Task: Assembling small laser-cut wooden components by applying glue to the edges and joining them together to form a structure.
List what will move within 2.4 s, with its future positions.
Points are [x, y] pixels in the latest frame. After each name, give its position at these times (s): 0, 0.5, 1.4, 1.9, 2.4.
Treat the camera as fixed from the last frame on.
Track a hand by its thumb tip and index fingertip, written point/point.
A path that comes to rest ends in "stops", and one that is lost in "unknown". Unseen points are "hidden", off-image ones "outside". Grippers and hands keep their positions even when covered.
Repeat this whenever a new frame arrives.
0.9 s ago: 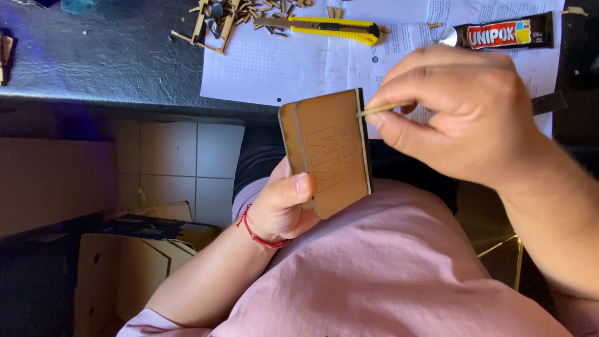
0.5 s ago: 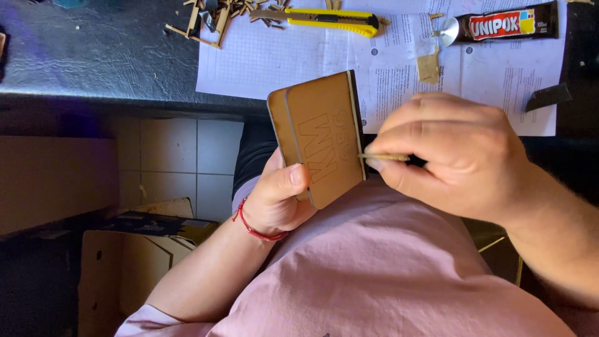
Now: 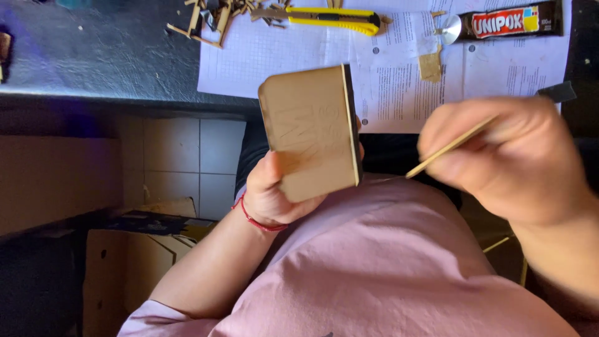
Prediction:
wooden panel assembly engraved KM 656: [311, 133] [312, 136] [309, 125] [246, 120] [233, 130]
thin wooden applicator stick: [452, 146] [483, 125] [446, 167] [454, 67] outside
left hand: [277, 160]/[342, 115] [265, 156]/[359, 100] [272, 158]/[344, 89] [220, 149]/[274, 83] [203, 158]/[256, 89]
right hand: [434, 159]/[433, 155] [470, 149]/[462, 157] [427, 185]/[424, 175] outside [442, 11]/[447, 5]

